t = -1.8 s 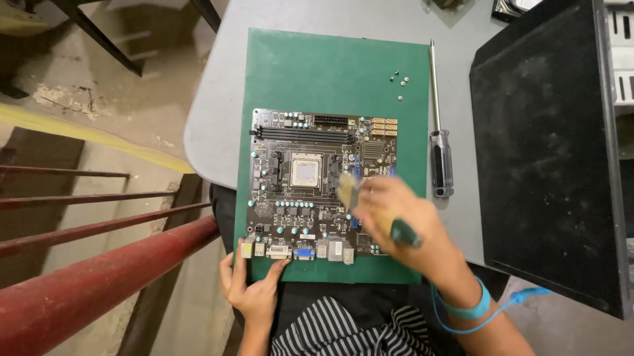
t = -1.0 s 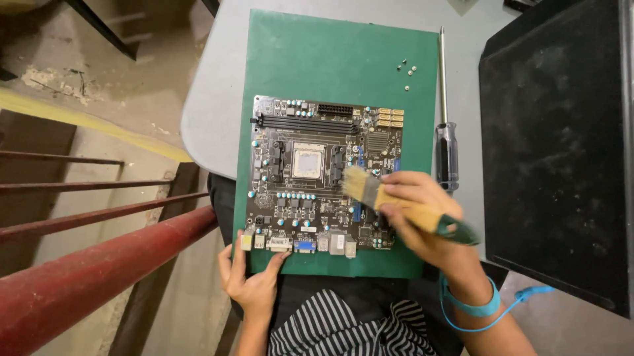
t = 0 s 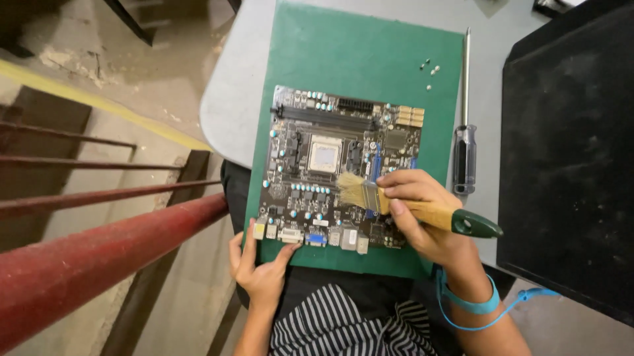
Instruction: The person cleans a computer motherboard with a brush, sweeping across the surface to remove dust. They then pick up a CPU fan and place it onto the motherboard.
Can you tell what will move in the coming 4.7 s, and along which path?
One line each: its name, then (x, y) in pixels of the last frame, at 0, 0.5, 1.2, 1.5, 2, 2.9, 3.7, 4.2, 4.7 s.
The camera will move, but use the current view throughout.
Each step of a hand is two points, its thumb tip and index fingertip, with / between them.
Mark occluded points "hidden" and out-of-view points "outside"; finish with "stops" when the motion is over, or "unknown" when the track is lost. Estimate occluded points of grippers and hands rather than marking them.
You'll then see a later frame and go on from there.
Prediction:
wooden paintbrush with green handle tip: (414, 209) (360, 230) (311, 264) (362, 224) (339, 174) (383, 160) (354, 107) (316, 89) (333, 73)
left hand: (294, 241)/(251, 223) (293, 241)/(253, 223) (288, 245)/(263, 234) (295, 239)/(253, 223) stops
right hand: (394, 200)/(388, 195) (344, 236)/(336, 234) (303, 276)/(289, 269) (345, 235)/(337, 227) (320, 187)/(324, 163) (358, 162)/(363, 168) (342, 118)/(338, 111) (306, 98)/(306, 94) (324, 79)/(316, 71)

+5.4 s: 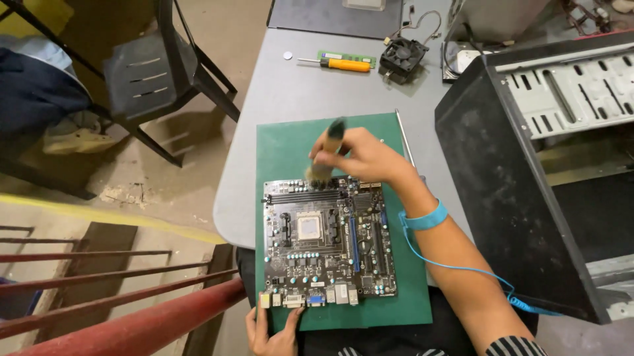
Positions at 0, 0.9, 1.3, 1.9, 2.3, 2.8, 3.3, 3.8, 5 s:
wooden paintbrush with green handle tip: (326, 155) (341, 144) (348, 141) (375, 154) (379, 154) (370, 168) (365, 172) (363, 182) (352, 180)
right hand: (318, 157)/(314, 157) (333, 152)/(354, 151) (341, 150)/(352, 149) (366, 163)/(389, 161) (372, 165)/(373, 166) (364, 182)/(371, 179) (358, 182)/(368, 183) (358, 195)/(364, 187) (340, 191)/(360, 176)

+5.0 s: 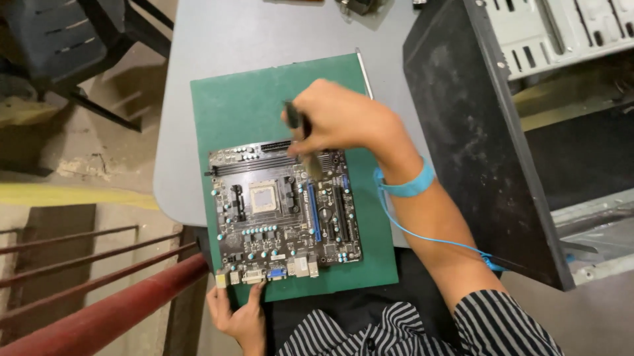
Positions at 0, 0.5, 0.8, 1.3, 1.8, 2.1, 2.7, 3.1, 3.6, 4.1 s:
wooden paintbrush with green handle tip: (302, 141) (341, 220) (343, 219) (344, 206) (355, 266) (399, 276) (430, 276) (421, 268) (418, 254) (402, 213)
right hand: (290, 155)/(311, 135) (328, 216)/(342, 222) (331, 220)/(337, 218) (325, 202)/(334, 206) (334, 264)/(344, 264) (375, 268)/(388, 274) (412, 263)/(419, 268) (391, 264)/(402, 260) (379, 240)/(383, 232) (369, 196)/(372, 188)

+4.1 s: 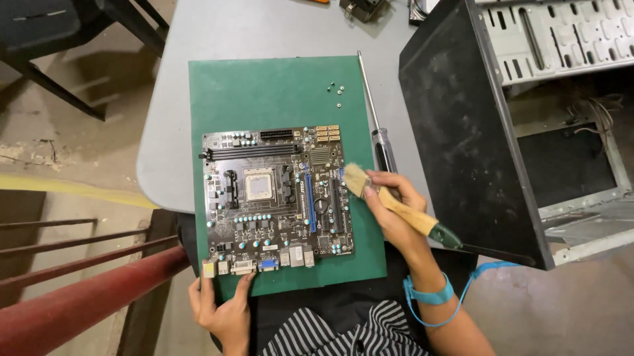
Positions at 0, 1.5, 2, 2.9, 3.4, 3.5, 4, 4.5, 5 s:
wooden paintbrush with green handle tip: (398, 207) (361, 183) (315, 166) (227, 205) (239, 243) (248, 245) (204, 251) (227, 263) (232, 254)
right hand: (368, 189)/(371, 181) (341, 173)/(340, 165) (284, 168)/(285, 157) (213, 210)/(201, 214) (218, 253)/(219, 263) (235, 254)/(230, 266) (187, 274)/(185, 263) (196, 288)/(198, 280) (224, 270)/(227, 267)

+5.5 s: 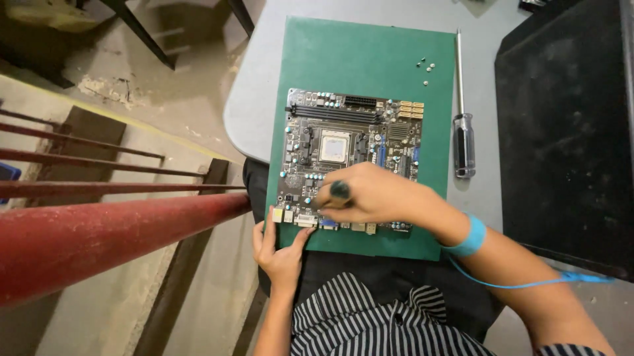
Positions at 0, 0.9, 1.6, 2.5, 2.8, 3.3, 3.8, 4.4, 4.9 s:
wooden paintbrush with green handle tip: (330, 196) (383, 171) (408, 194) (383, 139) (377, 137) (371, 129) (359, 130) (352, 125) (358, 125)
right hand: (322, 209)/(321, 209) (351, 195)/(340, 186) (362, 199)/(363, 186) (341, 145)/(340, 133) (338, 141)/(335, 126) (344, 141)/(345, 135) (329, 132)/(333, 135) (321, 129)/(322, 132) (336, 135)/(334, 131)

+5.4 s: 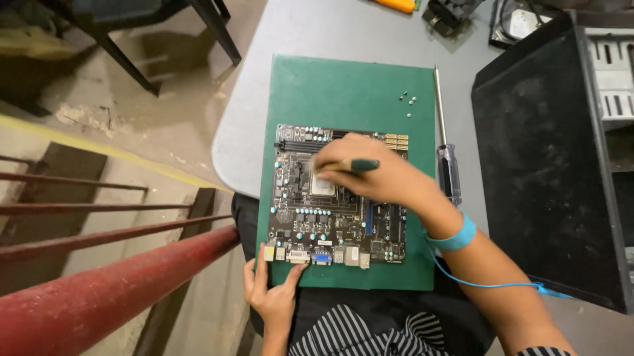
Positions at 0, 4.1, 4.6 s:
wooden paintbrush with green handle tip: (342, 165) (359, 150) (367, 127)
right hand: (320, 178)/(318, 171) (340, 155)/(339, 146) (339, 133)/(353, 130)

